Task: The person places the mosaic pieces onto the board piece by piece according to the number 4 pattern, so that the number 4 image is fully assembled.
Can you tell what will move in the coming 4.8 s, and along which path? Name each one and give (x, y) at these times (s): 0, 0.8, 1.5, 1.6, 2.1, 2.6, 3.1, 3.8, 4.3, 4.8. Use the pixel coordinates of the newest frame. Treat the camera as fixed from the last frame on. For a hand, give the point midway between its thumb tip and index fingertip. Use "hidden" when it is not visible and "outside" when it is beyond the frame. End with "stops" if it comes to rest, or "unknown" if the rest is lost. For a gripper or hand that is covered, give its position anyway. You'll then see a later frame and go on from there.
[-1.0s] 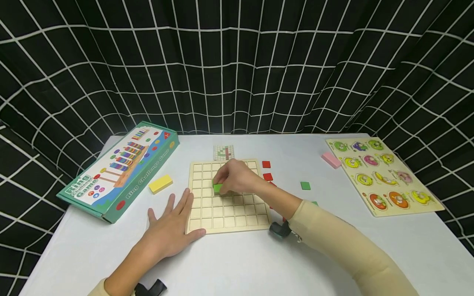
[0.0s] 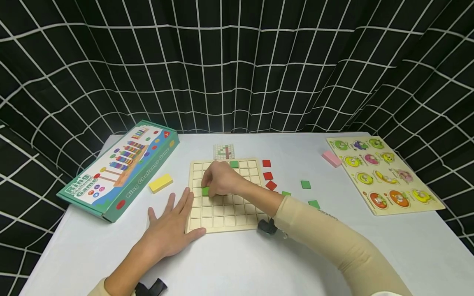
right hand: (213, 191) (214, 192) (221, 184) (225, 182) (258, 175) (284, 173) (303, 176) (310, 179) (309, 184) (308, 186)

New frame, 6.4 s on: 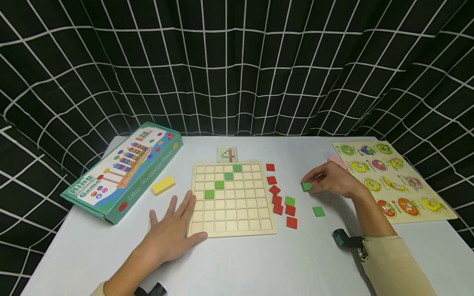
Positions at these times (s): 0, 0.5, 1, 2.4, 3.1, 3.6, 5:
green square mosaic tile: (306, 186) (298, 185) (288, 187) (239, 196) (219, 200) (211, 203) (209, 204)
right hand: (310, 187) (302, 185) (291, 187) (245, 199) (224, 202) (215, 205) (213, 206)

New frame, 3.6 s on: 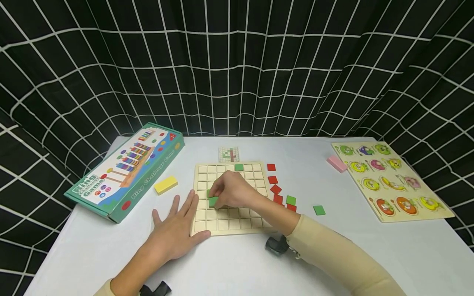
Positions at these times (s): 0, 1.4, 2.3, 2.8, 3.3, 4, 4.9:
right hand: (218, 204) (216, 205) (232, 195) (256, 192) (281, 193) (293, 197) (296, 200)

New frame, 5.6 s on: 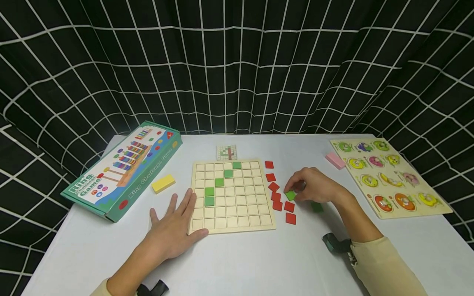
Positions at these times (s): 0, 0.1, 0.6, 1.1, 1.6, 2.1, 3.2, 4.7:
light green square mosaic tile: (290, 195) (290, 195) (289, 190) (286, 189) (277, 186) (263, 186) (229, 194) (219, 200)
right hand: (293, 197) (293, 197) (293, 191) (290, 189) (282, 187) (268, 187) (235, 195) (225, 203)

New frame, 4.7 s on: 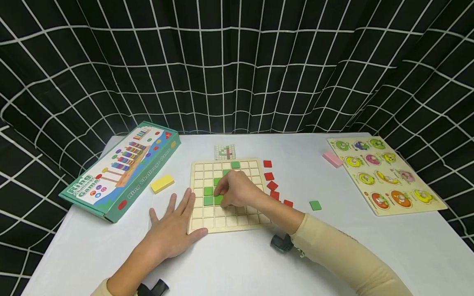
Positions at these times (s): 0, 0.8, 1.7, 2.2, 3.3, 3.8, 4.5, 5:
right hand: (224, 202) (229, 195) (275, 192) (300, 197) (318, 206) (320, 207) (318, 205) (316, 201)

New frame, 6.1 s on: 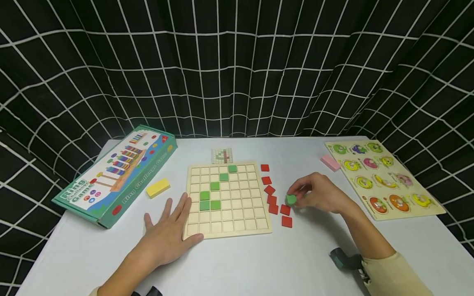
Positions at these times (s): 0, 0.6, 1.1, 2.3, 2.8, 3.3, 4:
green square mosaic tile: (291, 199) (273, 192) (256, 192) (231, 201) (226, 203) stops
right hand: (296, 201) (278, 195) (260, 194) (237, 202) (233, 204) (232, 206) (232, 201)

